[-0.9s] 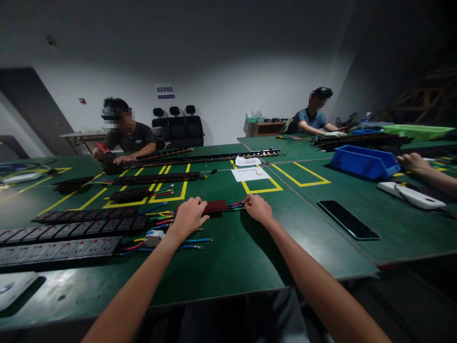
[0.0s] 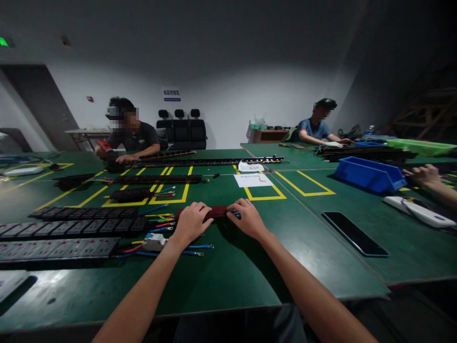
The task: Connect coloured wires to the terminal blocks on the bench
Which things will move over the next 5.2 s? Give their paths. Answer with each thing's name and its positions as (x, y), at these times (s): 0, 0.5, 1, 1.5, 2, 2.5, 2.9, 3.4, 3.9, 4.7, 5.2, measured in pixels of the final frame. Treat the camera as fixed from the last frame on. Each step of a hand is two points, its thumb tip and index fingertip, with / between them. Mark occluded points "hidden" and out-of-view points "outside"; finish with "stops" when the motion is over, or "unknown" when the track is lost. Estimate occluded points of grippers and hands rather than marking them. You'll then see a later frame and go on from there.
dark red socket module with wires: (207, 212) (202, 214) (203, 213) (201, 214) (201, 213) (200, 214) (206, 207) (150, 190) (122, 201) stops
left hand: (211, 218)/(210, 210) (210, 217)/(209, 213) (212, 215)/(212, 210) (211, 219)/(211, 211) (205, 219)/(210, 213) (212, 220)/(212, 212) (212, 215)/(219, 204) (158, 197)/(166, 187) (133, 207)/(139, 201) (140, 199)/(144, 201) (139, 203)/(136, 202)
right hand: (231, 212)/(229, 210) (227, 214)/(227, 215) (227, 219)/(225, 212) (226, 218)/(224, 213) (226, 217)/(224, 214) (226, 218)/(224, 215) (243, 198)/(242, 199) (247, 197)/(246, 200) (243, 201)/(242, 203) (240, 204)/(240, 205) (240, 206)/(238, 205)

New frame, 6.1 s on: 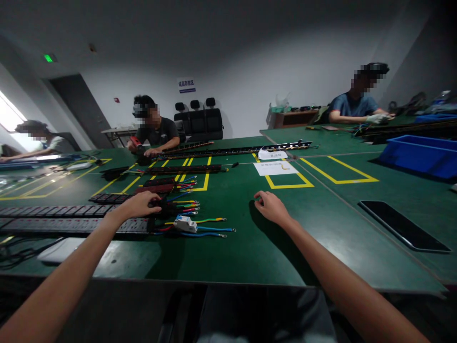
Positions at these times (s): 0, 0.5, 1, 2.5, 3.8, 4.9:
short black socket strip with wires: (127, 199) (127, 199) (128, 198) (168, 196) (177, 197) (180, 198)
left hand: (161, 208)/(162, 201) (163, 202)/(168, 193) (157, 204)/(168, 194) (208, 197)/(209, 190) (227, 192)/(224, 187) (244, 202)/(243, 198)
right hand: (257, 201)/(255, 200) (257, 202)/(255, 200) (257, 202)/(255, 200) (256, 202)/(255, 199) (265, 197)/(259, 194) (265, 196)/(267, 201)

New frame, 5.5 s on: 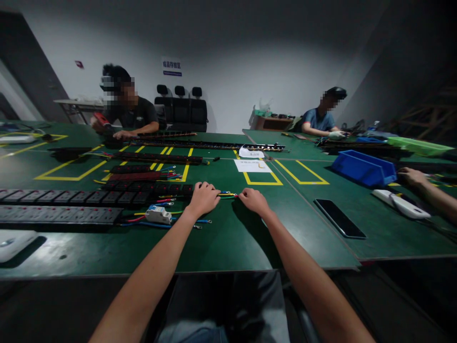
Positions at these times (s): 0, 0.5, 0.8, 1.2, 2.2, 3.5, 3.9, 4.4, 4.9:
right hand: (240, 195)/(241, 199) (241, 191)/(242, 200) (240, 190)/(243, 201) (239, 190)/(242, 201) (241, 193)/(241, 194) (243, 180)/(239, 189) (241, 181)/(237, 188) (245, 177)/(237, 185) (247, 176)/(237, 183)

